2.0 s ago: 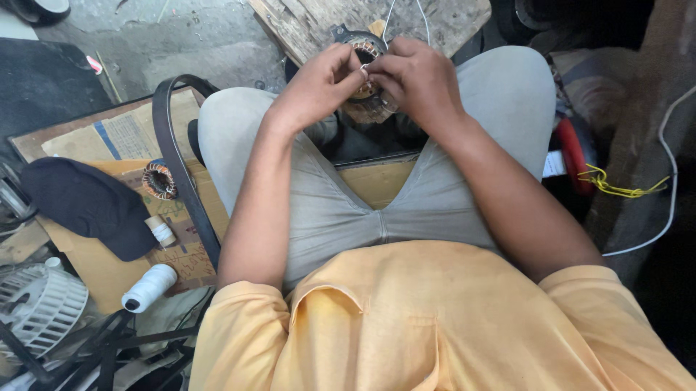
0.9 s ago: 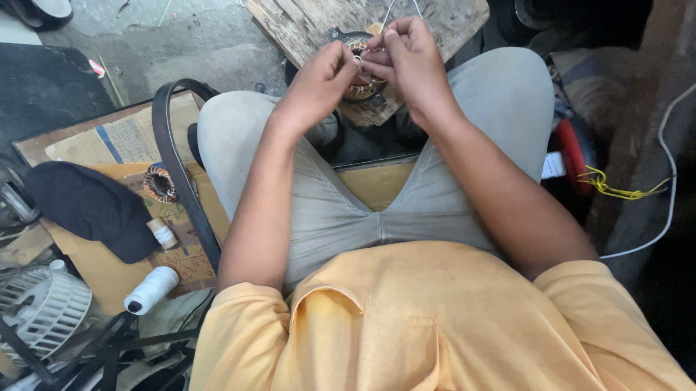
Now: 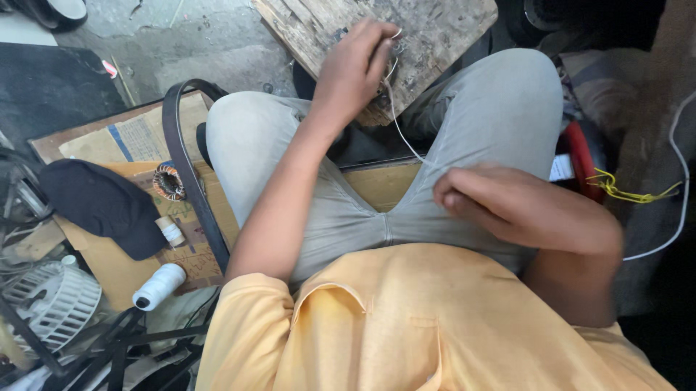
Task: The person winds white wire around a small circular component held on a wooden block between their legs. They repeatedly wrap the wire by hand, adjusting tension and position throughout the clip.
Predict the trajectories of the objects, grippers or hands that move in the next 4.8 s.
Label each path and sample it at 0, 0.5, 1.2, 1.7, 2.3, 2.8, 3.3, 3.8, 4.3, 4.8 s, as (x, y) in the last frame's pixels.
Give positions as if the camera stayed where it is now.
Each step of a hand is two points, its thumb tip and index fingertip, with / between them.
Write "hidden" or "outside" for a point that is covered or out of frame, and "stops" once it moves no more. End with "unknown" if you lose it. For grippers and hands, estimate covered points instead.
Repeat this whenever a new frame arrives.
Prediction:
white binding string: (400, 133) (391, 86) (395, 62) (392, 70) (414, 49) (399, 60) (394, 71) (420, 101) (405, 102) (387, 90)
left hand: (390, 43)/(393, 31) (390, 45)/(398, 30) (387, 42)/(388, 28) (385, 46)/(394, 32) (390, 58)/(398, 52) (387, 55)/(385, 52) (387, 47)/(384, 42) (386, 56)/(383, 50) (386, 92)/(384, 59) (384, 87)/(382, 61)
right hand: (461, 205)/(452, 200) (394, 39)/(398, 23) (405, 28)/(409, 18) (399, 41)/(392, 18) (431, 40)/(448, 42) (409, 52)/(420, 46) (407, 71)/(415, 81) (465, 70)/(475, 92) (424, 120)/(441, 119) (391, 102)/(394, 116)

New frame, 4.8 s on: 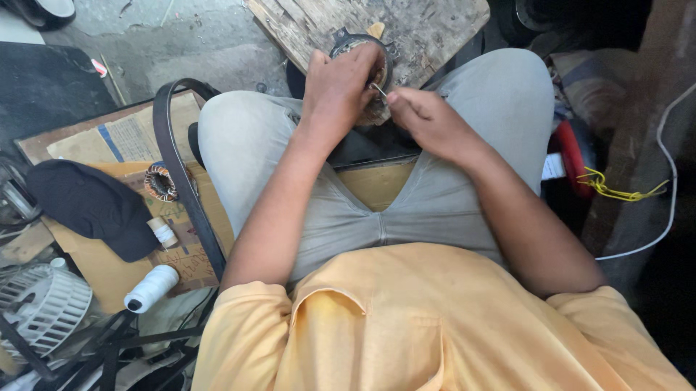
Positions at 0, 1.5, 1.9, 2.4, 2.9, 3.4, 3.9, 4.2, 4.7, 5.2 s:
round motor stator with copper coils: (362, 64) (359, 67) (362, 65) (354, 53) stops
white binding string: (382, 92) (390, 55) (430, 39) (447, 17) (420, 20) (405, 22) (411, 25) (418, 23) (446, 27) (446, 30)
left hand: (379, 89)/(376, 63) (376, 64)/(368, 58) (369, 50)/(361, 43) (360, 36)/(354, 30) (357, 47)/(350, 42) (352, 43)/(343, 35) (344, 26)/(338, 20) (343, 23)/(336, 18) (346, 29)/(340, 21) (349, 29)/(343, 22)
right hand: (386, 104)/(389, 118) (401, 56)/(424, 57) (480, 36)/(460, 66) (507, 24)/(475, 53) unknown

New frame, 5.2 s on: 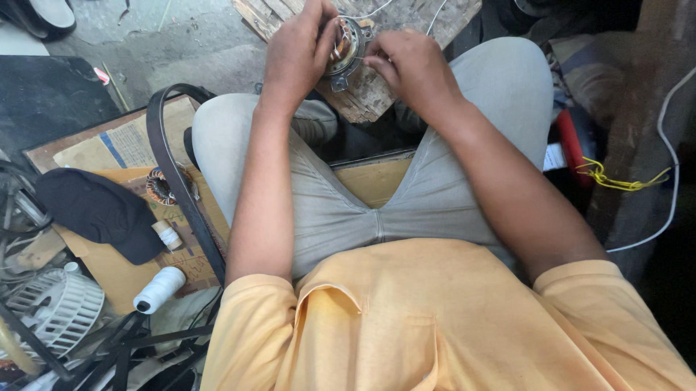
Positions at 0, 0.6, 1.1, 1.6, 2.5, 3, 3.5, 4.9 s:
white binding string: (436, 16) (434, 21) (435, 21) (434, 25) (436, 26) (437, 23) (355, 32) (356, 55)
left hand: (336, 21)/(329, 14) (338, 22)/(331, 17) (342, 26)/(334, 19) (342, 42)/(336, 36) (339, 45)/(333, 36) (338, 42)/(332, 36) (338, 43)/(333, 37) (350, 54)/(344, 48)
right hand: (366, 60)/(374, 54) (361, 60)/(365, 71) (361, 60)/(366, 72) (354, 81)/(365, 67) (359, 85)/(358, 49) (348, 62)/(353, 54) (379, 22)/(373, 24) (371, 56)/(367, 69)

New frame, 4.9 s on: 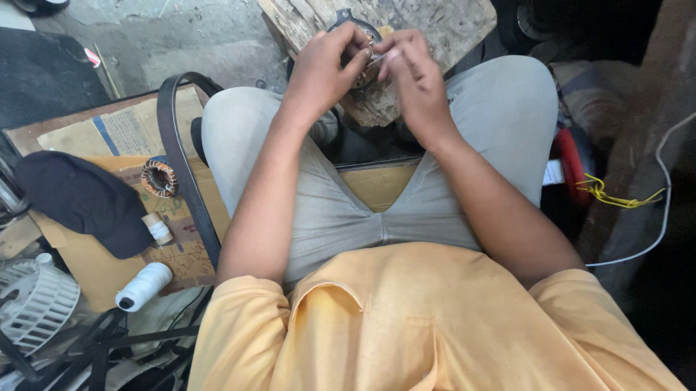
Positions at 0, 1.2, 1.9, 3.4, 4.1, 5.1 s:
round motor stator with copper coils: (359, 54) (355, 50) (357, 52) (352, 38) (354, 45) (358, 54)
white binding string: (374, 54) (391, 75) (374, 72) (414, 34) (430, 70) (423, 37)
left hand: (366, 53)/(361, 47) (367, 55)/(366, 48) (371, 78)/(366, 55) (348, 20)/(341, 17) (353, 27)/(344, 22) (370, 58)/(363, 51)
right hand: (392, 56)/(386, 69) (427, 30)/(414, 51) (381, 74)/(386, 86) (432, 11)/(420, 13) (465, 24)/(447, 56) (462, 18)/outside

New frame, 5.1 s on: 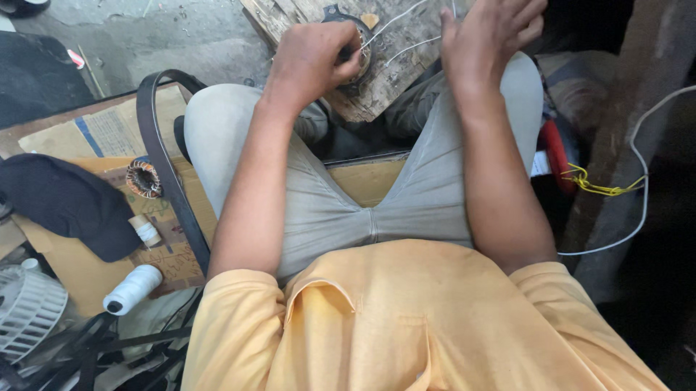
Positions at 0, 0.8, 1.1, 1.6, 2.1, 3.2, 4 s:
white binding string: (411, 33) (423, 11) (425, 13) (424, 11) (423, 13) (418, 25) (413, 30)
right hand: (450, 13)/outside (384, 92)/(390, 81) (376, 81)/(385, 67) (366, 70)/(378, 61) (367, 89)/(373, 79) (369, 77)/(373, 77) (361, 73)/(367, 75)

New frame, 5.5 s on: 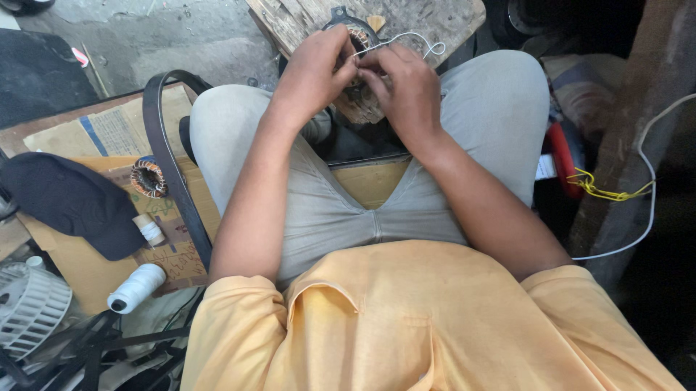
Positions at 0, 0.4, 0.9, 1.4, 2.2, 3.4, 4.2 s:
white binding string: (413, 36) (423, 41) (426, 150) (365, 80) (371, 83) (405, 41) (413, 21)
left hand: (354, 61)/(343, 54) (354, 61)/(344, 53) (359, 60)/(349, 52) (357, 61)/(344, 53) (356, 62)/(353, 54) (365, 59)/(360, 54) (365, 51)/(354, 50)
right hand: (361, 72)/(364, 62) (367, 53)/(370, 48) (594, 246)/(603, 264) (374, 96)/(390, 76) (386, 51)/(384, 72) (449, 27)/(435, 55) outside

